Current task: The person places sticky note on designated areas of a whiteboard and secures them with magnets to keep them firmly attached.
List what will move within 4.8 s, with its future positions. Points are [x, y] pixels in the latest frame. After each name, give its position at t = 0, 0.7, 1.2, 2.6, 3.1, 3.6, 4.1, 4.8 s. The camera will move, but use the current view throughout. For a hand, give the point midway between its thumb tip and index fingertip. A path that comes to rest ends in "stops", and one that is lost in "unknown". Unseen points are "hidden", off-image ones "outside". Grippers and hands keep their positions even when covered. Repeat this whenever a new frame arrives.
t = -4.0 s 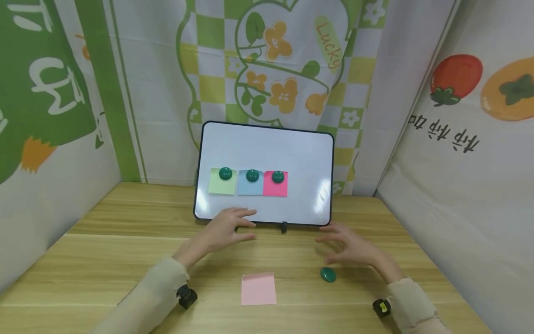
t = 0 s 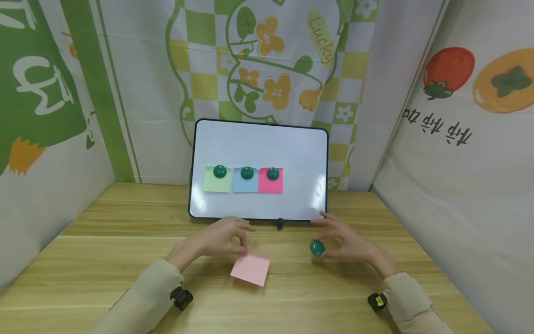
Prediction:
light pink sticky note: [250, 269] [259, 251] [274, 231] [295, 202] [297, 196] [300, 189] [298, 186] [298, 183]
round green magnet: [317, 248] [315, 233] [313, 222] [306, 199] [305, 188] [306, 183] [304, 179] [302, 176]
left hand: [239, 251] [246, 233] [259, 217] [279, 190] [282, 184] [284, 180] [284, 176] [284, 172]
right hand: [309, 246] [307, 232] [306, 221] [299, 200] [299, 190] [299, 184] [297, 180] [296, 176]

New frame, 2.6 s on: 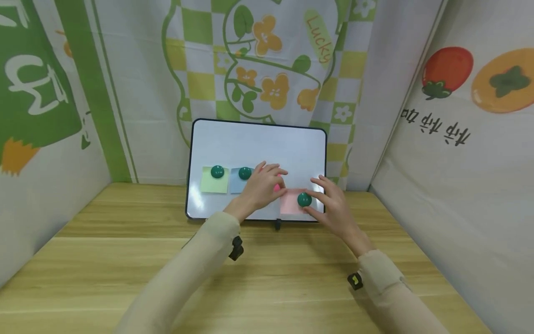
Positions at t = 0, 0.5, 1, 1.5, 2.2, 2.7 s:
light pink sticky note: [293, 202] [295, 196] [298, 190] [296, 187] stops
round green magnet: [304, 199] [304, 189] [304, 183] [302, 179] [300, 177] [298, 174]
left hand: [277, 190] [280, 185] [282, 180] [283, 176] [282, 172] [283, 171]
right hand: [297, 200] [297, 190] [297, 184] [295, 180] [294, 177] [291, 175]

